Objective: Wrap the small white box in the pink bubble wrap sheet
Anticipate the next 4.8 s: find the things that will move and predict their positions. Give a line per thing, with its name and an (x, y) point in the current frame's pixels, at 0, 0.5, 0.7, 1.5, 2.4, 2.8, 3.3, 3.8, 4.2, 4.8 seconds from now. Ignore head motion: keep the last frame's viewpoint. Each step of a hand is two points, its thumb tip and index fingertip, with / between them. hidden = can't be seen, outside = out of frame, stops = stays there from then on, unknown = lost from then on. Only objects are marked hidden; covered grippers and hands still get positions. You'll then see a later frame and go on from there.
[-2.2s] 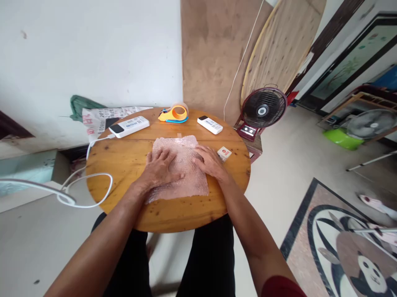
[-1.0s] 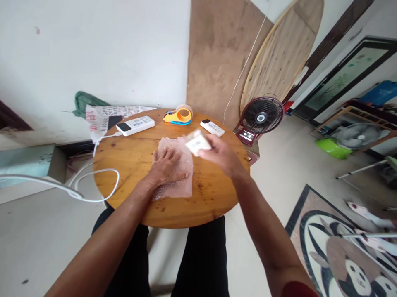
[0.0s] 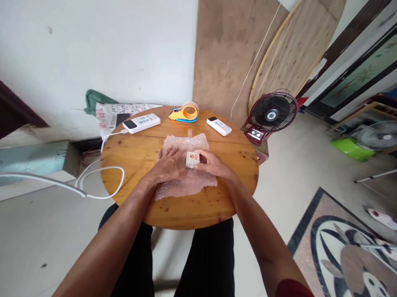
pink bubble wrap sheet: (185, 168) (186, 170) (185, 170) (186, 172) (186, 172) (186, 172) (187, 171) (190, 156) stops
left hand: (187, 170)/(184, 150) (177, 161)/(181, 150) (177, 161)/(181, 150) (177, 161)/(182, 150) (177, 161)/(181, 150) (176, 166)/(180, 154) (176, 190)/(183, 181) (185, 163)/(183, 165) (190, 158)/(186, 158) (193, 159)/(187, 159)
right hand: (195, 167)/(191, 156) (194, 169)/(192, 156) (194, 169)/(191, 156) (193, 170)/(191, 156) (192, 170)/(191, 155) (192, 170)/(191, 155) (192, 170)/(190, 157) (208, 152)/(199, 149) (201, 161)/(200, 157) (201, 161)/(202, 161)

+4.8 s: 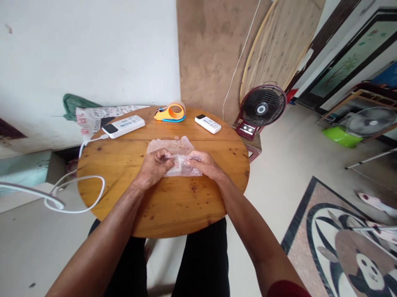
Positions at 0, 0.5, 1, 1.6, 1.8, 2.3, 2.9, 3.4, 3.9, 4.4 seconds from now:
pink bubble wrap sheet: (177, 158) (176, 160) (175, 161) (181, 162) (181, 163) (175, 160) (167, 161) (168, 161) (170, 158) (179, 154)
left hand: (178, 161)/(172, 161) (176, 163)/(173, 161) (176, 163)/(173, 162) (180, 165)/(178, 162) (180, 165)/(178, 160) (176, 163)/(174, 160) (150, 168)/(147, 172) (154, 170)/(148, 171) (166, 167)/(160, 169) (178, 170)/(176, 174)
right hand: (187, 162)/(189, 162) (185, 161)/(187, 161) (185, 161)/(188, 162) (190, 164)/(190, 160) (191, 159)/(191, 156) (176, 173)/(178, 170) (176, 177)/(175, 169) (176, 176)/(174, 168) (176, 174)/(172, 171) (176, 177)/(174, 161)

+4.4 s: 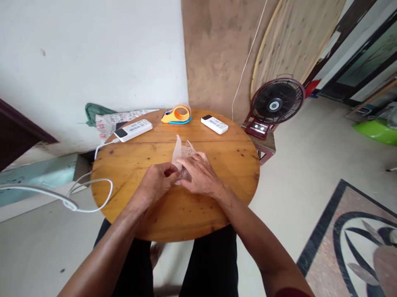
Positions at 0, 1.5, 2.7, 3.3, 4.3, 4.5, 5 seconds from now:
pink bubble wrap sheet: (182, 157) (187, 166) (180, 160) (178, 160) (182, 163) stops
left hand: (180, 174)/(178, 178) (176, 183)/(186, 176) (180, 180)/(188, 179) (172, 176)/(177, 171) (181, 171)/(181, 162) (181, 171)/(181, 162) (181, 171)/(187, 157)
right hand: (178, 181)/(176, 164) (199, 174)/(207, 181) (186, 166)/(186, 172) (182, 177)/(180, 174) (191, 153)/(188, 152) (189, 153)/(178, 151) (196, 153)/(191, 155)

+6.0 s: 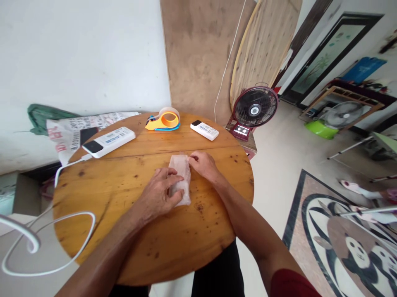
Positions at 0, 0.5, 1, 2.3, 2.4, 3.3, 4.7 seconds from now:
pink bubble wrap sheet: (181, 177) (180, 177) (180, 178) (178, 174) (177, 174) (176, 173) (177, 189)
left hand: (180, 189)/(184, 180) (180, 189)/(184, 179) (180, 190)/(184, 177) (176, 186)/(179, 179) (176, 186)/(179, 179) (176, 186)/(181, 180) (172, 188)/(171, 183)
right hand: (189, 158)/(189, 162) (180, 162)/(182, 164) (180, 165)/(183, 167) (178, 168)/(178, 169) (177, 167)/(177, 167) (176, 162)/(177, 162) (185, 188)/(175, 187)

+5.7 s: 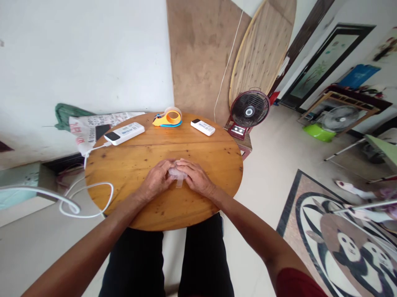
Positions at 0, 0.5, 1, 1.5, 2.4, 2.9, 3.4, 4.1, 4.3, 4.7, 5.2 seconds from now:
left hand: (172, 177)/(178, 168) (180, 164)/(179, 165) (178, 165)/(180, 160) (178, 166)/(181, 160) (178, 166)/(181, 164) (179, 165)/(181, 164) (179, 165)/(181, 162) (179, 165)/(181, 164) (179, 164)/(181, 164) (179, 161)/(181, 164) (177, 160)/(180, 163)
right hand: (186, 177)/(174, 170) (181, 164)/(178, 165) (179, 171)/(174, 160) (177, 168)/(175, 161) (178, 169)/(178, 159) (179, 166)/(177, 162) (182, 161)/(179, 159) (181, 162)/(176, 163) (181, 163)/(176, 164) (180, 163)/(174, 163) (177, 167)/(174, 164)

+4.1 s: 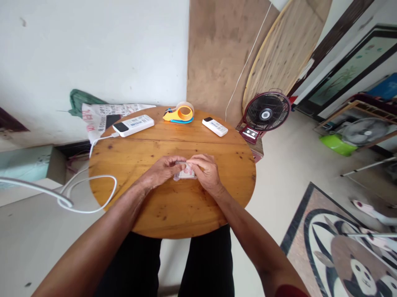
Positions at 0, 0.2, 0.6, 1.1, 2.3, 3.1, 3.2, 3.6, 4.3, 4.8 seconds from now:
right hand: (190, 163)/(185, 164) (190, 164)/(185, 165) (189, 164)/(182, 163) (185, 168)/(183, 164) (186, 170)/(182, 166) (191, 165)/(190, 152) (190, 165)/(189, 155) (191, 164)/(187, 165) (188, 171)/(184, 169) (188, 170)/(184, 169)

